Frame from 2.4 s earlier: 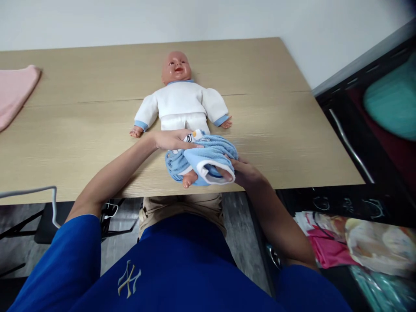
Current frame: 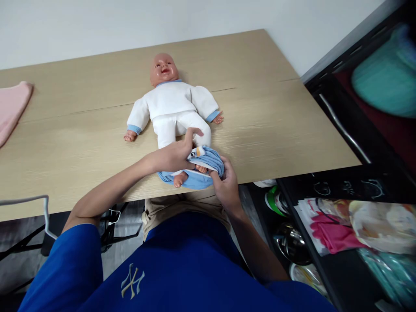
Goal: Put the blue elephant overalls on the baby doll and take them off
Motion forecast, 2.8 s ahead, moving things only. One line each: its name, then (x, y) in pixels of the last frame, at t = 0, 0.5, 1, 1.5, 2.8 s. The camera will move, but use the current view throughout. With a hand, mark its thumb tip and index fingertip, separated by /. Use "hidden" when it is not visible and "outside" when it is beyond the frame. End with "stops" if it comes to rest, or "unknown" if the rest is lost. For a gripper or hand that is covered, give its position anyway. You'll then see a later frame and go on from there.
blue elephant overalls: (198, 167) (197, 159) (191, 152) (192, 152) (180, 139)
left hand: (195, 167)/(203, 140) (194, 163)/(198, 142) (193, 155)/(193, 147) (187, 153)/(185, 140) (163, 119)/(160, 126)
right hand: (209, 168)/(211, 156) (207, 162)/(213, 144) (205, 156)/(204, 150) (202, 133)/(205, 134) (185, 108)/(190, 114)

